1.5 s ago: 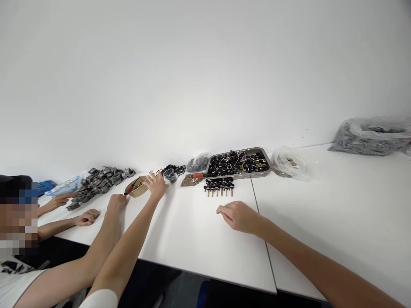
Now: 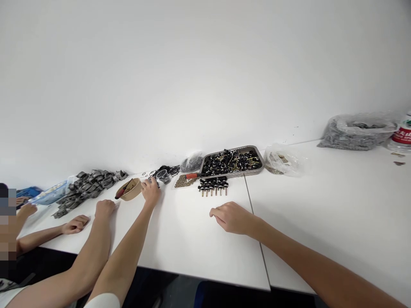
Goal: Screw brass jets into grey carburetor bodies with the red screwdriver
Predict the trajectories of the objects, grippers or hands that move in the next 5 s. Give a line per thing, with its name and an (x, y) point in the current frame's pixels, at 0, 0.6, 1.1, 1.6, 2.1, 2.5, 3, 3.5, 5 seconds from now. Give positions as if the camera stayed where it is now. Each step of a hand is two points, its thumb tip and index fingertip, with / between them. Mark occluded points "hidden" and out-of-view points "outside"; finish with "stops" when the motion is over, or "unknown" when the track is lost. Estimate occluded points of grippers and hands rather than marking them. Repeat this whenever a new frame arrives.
grey carburetor body: (154, 182) (154, 181) (146, 189) (144, 189) (184, 206) (210, 215) (217, 213) stops
left hand: (155, 187)/(153, 180) (157, 187)/(156, 181) (152, 188)/(141, 185) (154, 188)/(142, 187) (187, 203)/(181, 197) (210, 218)/(211, 196) (202, 182)/(206, 176) (198, 186)/(201, 184) (201, 189)/(206, 189)
right hand: (220, 216)/(214, 217) (220, 216)/(214, 217) (220, 215)/(214, 217) (222, 210)/(215, 213) (213, 210)/(209, 196) (211, 220)/(210, 209) (214, 217)/(216, 210) (219, 200)/(218, 196) (233, 188)/(233, 186)

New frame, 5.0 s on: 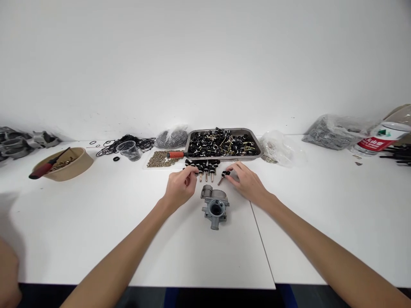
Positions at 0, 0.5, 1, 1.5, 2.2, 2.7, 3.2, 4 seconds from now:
grey carburetor body: (215, 206) (215, 206) (215, 206) (215, 207) (219, 196) stops
brass shaft with black lever: (223, 176) (221, 173) (212, 183) (198, 174) (199, 186) stops
left hand: (192, 174)/(198, 175) (199, 178)/(205, 172) (210, 187)/(220, 176) (197, 171)/(197, 166) (198, 177)/(195, 183) (198, 176)/(192, 184) (198, 176)/(190, 184) (198, 176)/(189, 185)
right hand: (228, 175)/(227, 173) (228, 173)/(226, 172) (222, 189)/(216, 189) (215, 207)/(207, 185) (222, 196)/(220, 173) (223, 194)/(221, 173) stops

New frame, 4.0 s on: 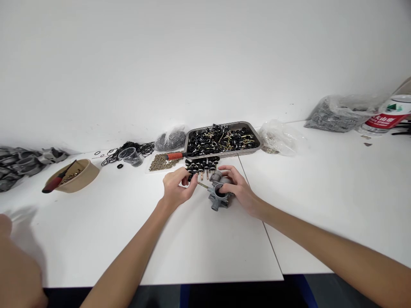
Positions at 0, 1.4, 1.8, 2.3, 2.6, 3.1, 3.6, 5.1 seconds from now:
grey carburetor body: (220, 191) (220, 191) (220, 191) (224, 192) (222, 198) stops
brass shaft with black lever: (197, 182) (206, 185) (210, 187) (214, 194) (211, 201) (209, 202) stops
red-handled screwdriver: (175, 156) (175, 156) (175, 156) (175, 156) (175, 156) (175, 156) (175, 156) (135, 158)
left hand: (196, 175)/(188, 185) (207, 181)/(198, 191) (208, 182)/(200, 195) (211, 186)/(200, 201) (202, 178)/(195, 193) (200, 178)/(192, 191) (185, 169)/(183, 180) (131, 148)/(136, 153)
right hand: (221, 187)/(219, 171) (220, 184)/(220, 171) (218, 184)/(219, 171) (223, 187)/(217, 170) (221, 194)/(211, 176) (220, 201)/(208, 179) (218, 191)/(209, 179) (218, 172)/(214, 175)

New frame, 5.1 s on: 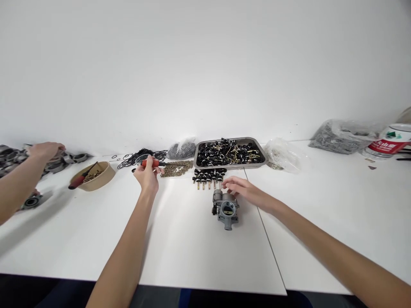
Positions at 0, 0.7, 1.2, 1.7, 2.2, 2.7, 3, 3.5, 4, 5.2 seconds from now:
small brass disc: hidden hidden hidden hidden hidden (268, 141) (254, 146) (237, 180) (229, 206) (229, 208)
right hand: (226, 182)/(222, 184) (270, 137)/(265, 136) unknown

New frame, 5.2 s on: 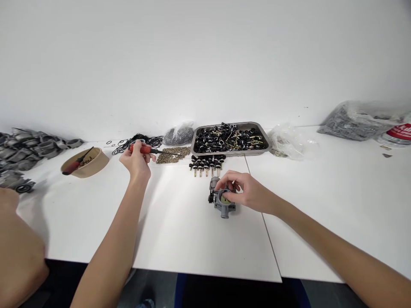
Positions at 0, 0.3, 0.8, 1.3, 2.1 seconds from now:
red-handled screwdriver: (145, 150) (143, 145) (179, 155) stops
left hand: (141, 141)/(144, 148) (138, 136)/(143, 145) (175, 143)/(179, 150) stops
right hand: (225, 194)/(218, 192) (223, 178)/(221, 178) (222, 179)/(221, 173) (221, 179)/(224, 179) (224, 180)/(228, 181)

